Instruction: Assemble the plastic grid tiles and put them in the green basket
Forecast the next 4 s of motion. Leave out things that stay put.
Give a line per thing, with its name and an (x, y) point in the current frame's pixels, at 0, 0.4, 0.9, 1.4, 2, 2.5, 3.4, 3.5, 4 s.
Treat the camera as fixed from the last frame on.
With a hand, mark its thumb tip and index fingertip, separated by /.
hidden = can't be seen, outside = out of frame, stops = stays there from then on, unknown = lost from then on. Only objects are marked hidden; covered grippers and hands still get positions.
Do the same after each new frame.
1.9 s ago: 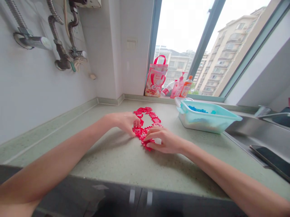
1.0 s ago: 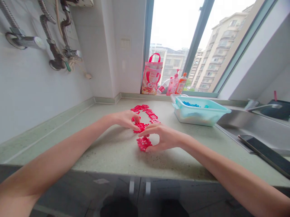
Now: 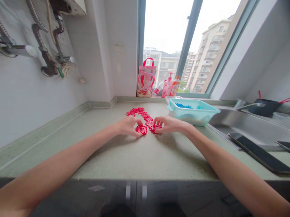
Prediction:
bunch of red plastic grid tiles: (156, 128) (158, 128) (157, 129) (156, 126) (150, 123) (148, 117) (142, 119) (142, 118) (162, 97)
bunch of red plastic grid tiles: (141, 130) (130, 120) (133, 123) (133, 122) (133, 125) (136, 128) (124, 109) (129, 110) (133, 115)
left hand: (141, 133)/(141, 127) (130, 122)/(131, 116) (138, 128)/(142, 119) (138, 128)/(135, 118) (138, 132)/(135, 123) (139, 133)/(137, 127) (130, 109)/(129, 110) (133, 113)/(131, 111) (138, 118)/(136, 114)
right hand: (154, 132)/(155, 127) (157, 133)/(155, 127) (160, 127)/(160, 130) (155, 132)/(154, 127) (147, 127)/(147, 123) (144, 118)/(144, 115) (139, 122)/(137, 118) (139, 122)/(138, 116) (162, 102)/(161, 96)

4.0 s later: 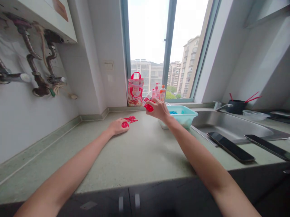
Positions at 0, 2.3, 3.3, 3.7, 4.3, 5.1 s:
bunch of red plastic grid tiles: (149, 107) (183, 113) stops
bunch of red plastic grid tiles: (125, 125) (173, 112) stops
small pile of red plastic grid tiles: (131, 119) (131, 119) (131, 119) (131, 119) (122, 124) hidden
left hand: (129, 128)/(128, 124) (191, 136)/(187, 136) (191, 160)/(185, 159) (185, 150)/(178, 150) (176, 144)/(170, 147) (153, 155)/(159, 144)

